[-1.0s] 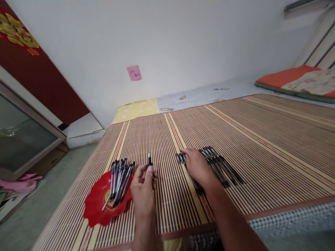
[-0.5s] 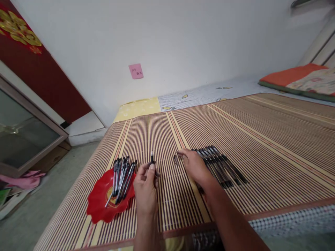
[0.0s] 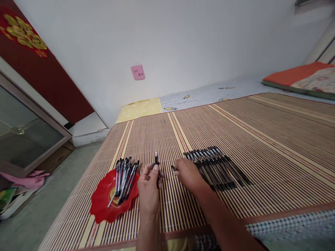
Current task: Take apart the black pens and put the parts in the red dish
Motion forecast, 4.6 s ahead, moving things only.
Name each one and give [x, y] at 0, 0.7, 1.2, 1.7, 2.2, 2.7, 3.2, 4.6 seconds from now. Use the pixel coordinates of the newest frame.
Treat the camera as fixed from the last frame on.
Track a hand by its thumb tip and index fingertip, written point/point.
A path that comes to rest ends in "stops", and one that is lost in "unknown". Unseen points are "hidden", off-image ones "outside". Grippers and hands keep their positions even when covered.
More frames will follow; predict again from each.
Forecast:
black pen: [157, 164] [169, 168] [172, 167] [171, 169] [169, 172] [161, 170] [125, 180] hidden
clear and black pen cap: [174, 169] [182, 146] [177, 151] [175, 155] [171, 155] [161, 155] hidden hidden
left hand: [159, 165]/[158, 166] [171, 168]/[170, 168] [174, 169]/[173, 168] [175, 170]/[169, 168] [173, 168]/[170, 168] [163, 172]/[164, 170] [128, 181]/[128, 177] [128, 170]/[145, 159]
right hand: [178, 170]/[175, 170] [183, 147]/[183, 145] [177, 155]/[175, 151] [173, 160]/[171, 158] [170, 166]/[169, 161] [172, 162]/[171, 158] [172, 161]/[171, 160] [208, 135]/[200, 138]

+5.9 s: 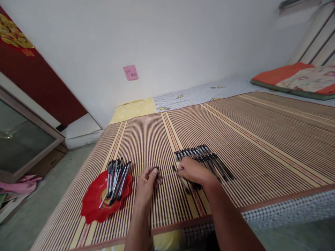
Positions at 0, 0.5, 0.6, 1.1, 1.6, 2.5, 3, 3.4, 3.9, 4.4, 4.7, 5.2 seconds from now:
black pen barrel: [182, 180] [170, 181] [165, 183] [154, 179] [152, 180] [152, 180] [152, 180] [154, 182] [155, 181] [156, 179] [159, 180] [162, 179]
thin black pen refill: hidden hidden hidden hidden hidden hidden [178, 170] [163, 163] [166, 165] [169, 161] [179, 149] [178, 149]
left hand: [159, 169]/[159, 170] [164, 172]/[163, 175] [163, 172]/[161, 174] [153, 167]/[153, 171] [155, 167]/[156, 170] [155, 168]/[157, 171] [156, 167]/[157, 170] [163, 172]/[163, 172] [167, 174]/[164, 175] [160, 168]/[165, 167] [162, 169]/[169, 168] [166, 171]/[171, 169]
right hand: [183, 173]/[184, 177] [171, 181]/[171, 176] [164, 183]/[166, 178] [188, 167]/[187, 171] [185, 169]/[185, 173] [185, 171]/[185, 174] [181, 173]/[181, 174] [163, 162]/[164, 163] [167, 154]/[165, 153] [169, 151]/[169, 151] [183, 141]/[184, 139] [184, 139]/[184, 139]

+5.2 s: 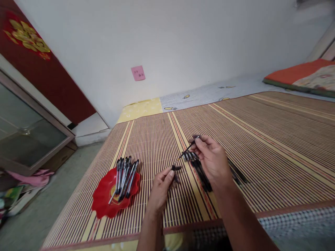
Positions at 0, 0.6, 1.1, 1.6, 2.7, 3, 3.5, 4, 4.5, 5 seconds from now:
black pen barrel: [172, 178] [173, 178] [171, 181] [171, 181] [171, 180] [172, 180] [171, 180] [172, 179] [163, 173] [157, 176]
thin black pen refill: [188, 148] [183, 155] [173, 165] hidden hidden hidden hidden hidden hidden hidden
left hand: [175, 170]/[180, 168] [177, 171]/[178, 172] [172, 171]/[174, 171] [173, 171]/[174, 170] [173, 171]/[173, 172] [173, 171]/[173, 171] [173, 171]/[173, 171] [175, 169]/[174, 170] [165, 167]/[163, 166] [158, 164]/[156, 167]
right hand: [195, 139]/[194, 138] [187, 144]/[186, 142] [174, 161]/[171, 159] [172, 163]/[174, 163] [173, 159]/[173, 160] [173, 160]/[174, 160] [172, 159]/[173, 161] [173, 159]/[174, 162] [164, 159]/[161, 160] [173, 164]/[178, 160]

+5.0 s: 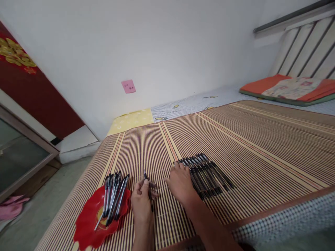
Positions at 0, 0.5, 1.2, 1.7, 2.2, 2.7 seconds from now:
black pen barrel: [149, 191] [145, 191] [155, 187] [162, 186] [161, 188] [160, 193]
clear and black pen cap: [176, 166] [176, 166] [169, 164] [170, 160] [164, 168] [159, 174]
left hand: [150, 178]/[147, 181] [146, 178]/[143, 181] [159, 181]/[158, 179] [166, 184]/[165, 181] [163, 182]/[162, 181] [161, 184]/[161, 178]
right hand: [165, 176]/[170, 171] [175, 166]/[171, 165] [168, 169]/[165, 164] [168, 161]/[170, 159] [163, 169]/[164, 166] [158, 175]/[160, 172]

